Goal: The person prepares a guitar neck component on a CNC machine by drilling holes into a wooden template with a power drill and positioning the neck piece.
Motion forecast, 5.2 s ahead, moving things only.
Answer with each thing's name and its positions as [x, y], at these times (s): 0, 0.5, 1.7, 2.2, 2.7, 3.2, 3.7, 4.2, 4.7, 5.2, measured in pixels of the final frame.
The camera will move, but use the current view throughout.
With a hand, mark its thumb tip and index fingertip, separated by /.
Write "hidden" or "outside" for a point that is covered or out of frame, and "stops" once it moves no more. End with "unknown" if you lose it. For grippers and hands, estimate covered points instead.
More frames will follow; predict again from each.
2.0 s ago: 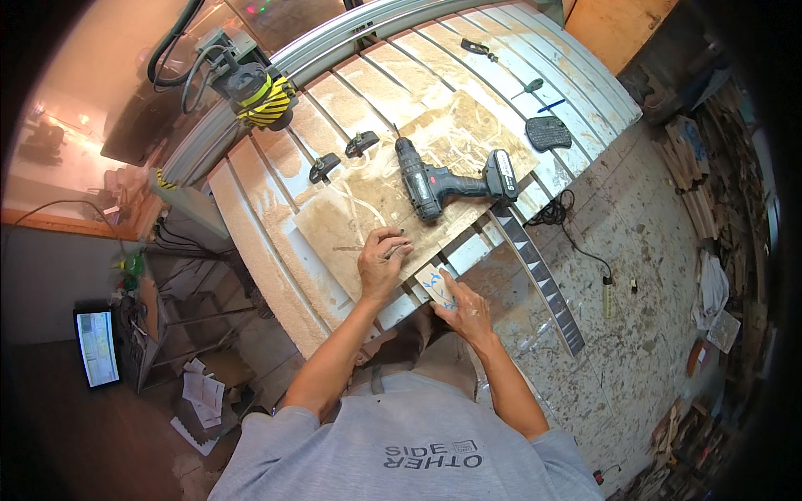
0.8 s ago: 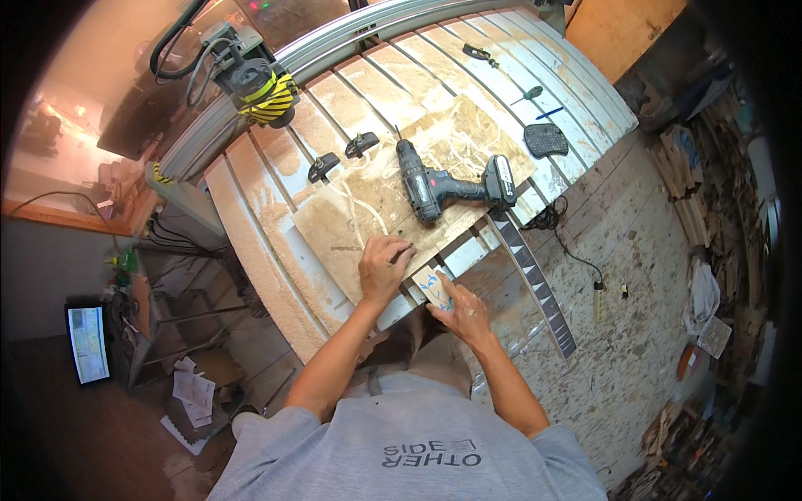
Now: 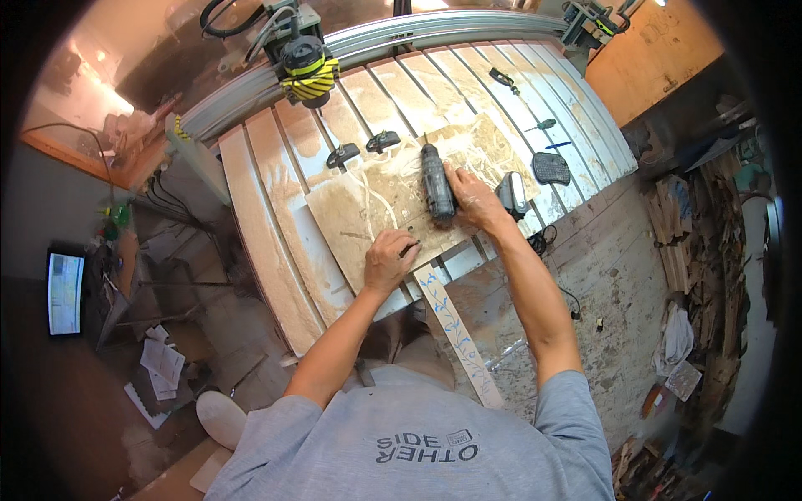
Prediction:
cordless power drill: [461, 192] [490, 216] [467, 224] [467, 220] [464, 223] [447, 225] [430, 215] [430, 215] [465, 225] [446, 235]
left hand: [417, 248]/[413, 243] [420, 247]/[416, 244] [422, 248]/[420, 244] [423, 247]/[422, 243] [422, 249]/[422, 245] [400, 247]/[412, 236] [383, 246]/[392, 241] [385, 244]/[397, 237] [395, 250]/[411, 240] [493, 257]/[486, 222]
right hand: [462, 204]/[448, 164] [490, 237]/[490, 222] [470, 247]/[466, 228] [468, 240]/[469, 227] [470, 244]/[469, 229] [467, 241]/[468, 235] [463, 239]/[467, 241] [465, 239]/[472, 240] [480, 244]/[477, 231] [476, 260]/[474, 244]

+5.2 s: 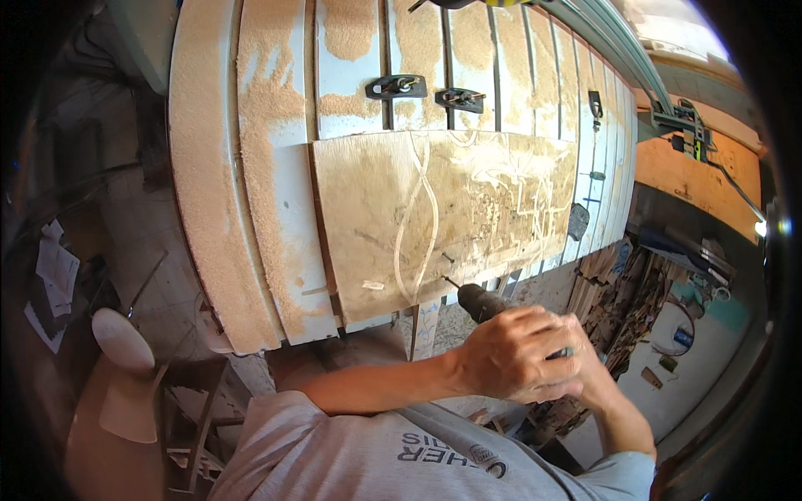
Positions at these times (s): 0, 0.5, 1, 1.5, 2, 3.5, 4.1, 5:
cordless power drill: [508, 323] [508, 339] [507, 335] [505, 332] [504, 336] [523, 316] [525, 310] [531, 313]
left hand: [557, 412]/[568, 368] [559, 386]/[567, 362] [553, 386]/[562, 362] [550, 389]/[562, 368] [546, 390]/[557, 368] [420, 324]/[406, 306] [414, 284]/[414, 289] [416, 289]/[418, 290]
right hand: [525, 373]/[529, 350] [527, 375]/[538, 357] [527, 372]/[533, 352] [523, 364]/[515, 325] [528, 368]/[533, 349] [525, 330]/[516, 252] [509, 337]/[509, 281] [507, 344]/[513, 298]

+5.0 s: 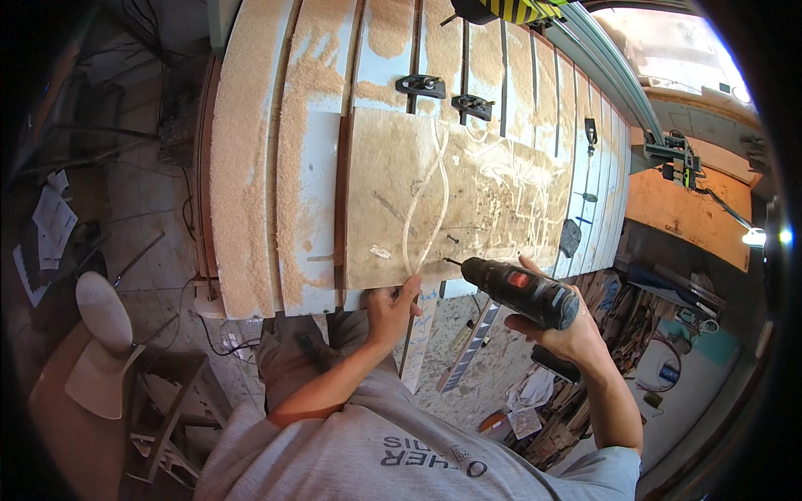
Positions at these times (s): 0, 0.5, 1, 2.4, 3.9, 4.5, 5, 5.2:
right hand: [507, 324]/[512, 283] [520, 335]/[529, 299] [523, 337]/[518, 298] [532, 307]/[513, 269] [513, 317]/[522, 293] [516, 327]/[521, 302] [530, 330]/[524, 303] [532, 331]/[521, 302]

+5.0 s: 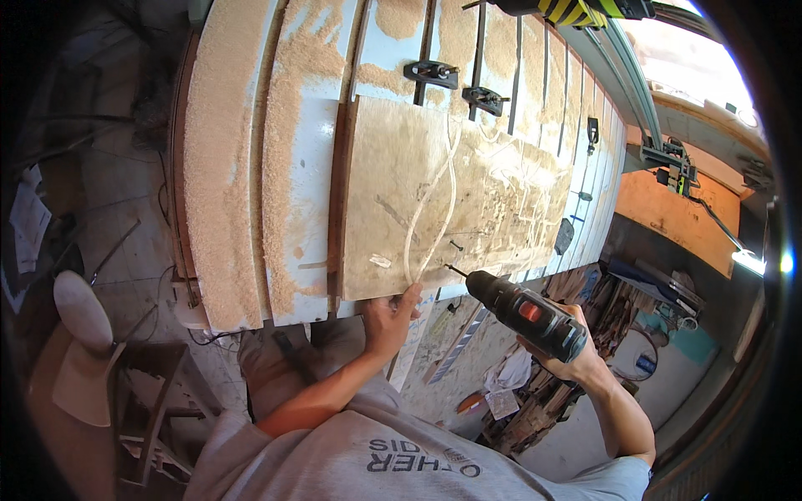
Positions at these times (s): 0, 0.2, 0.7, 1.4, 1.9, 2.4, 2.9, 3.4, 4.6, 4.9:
cordless power drill: [534, 318] [530, 318] [525, 320] [530, 299] [527, 296] [523, 283] [506, 383] [448, 396] [558, 237] [567, 268]
light guitar neck with blue inlay: [409, 344] [409, 344] [409, 344] [409, 344] [409, 344] [409, 344] [397, 347] [395, 330] [382, 327] [389, 337]
dark guitar neck with triangle inlays: [457, 344] [457, 344] [457, 344] [457, 344] [457, 344] [457, 344] [480, 324] [473, 343] [473, 328] [478, 328]
left hand: [415, 285]/[415, 290] [414, 286]/[413, 291] [414, 290]/[413, 293] [415, 282]/[413, 286] [416, 279]/[414, 285] [406, 263]/[403, 271] [391, 248]/[384, 250] [380, 235]/[373, 235] [306, 245]/[302, 231] [317, 240]/[314, 228]
right hand: [529, 341]/[525, 313] [531, 341]/[521, 311] [526, 342]/[519, 309] [539, 318]/[514, 272] [539, 310]/[524, 279] [518, 299]/[522, 272] [482, 378]/[484, 368] [429, 386]/[432, 378] [549, 234]/[567, 236] [520, 264]/[524, 251]

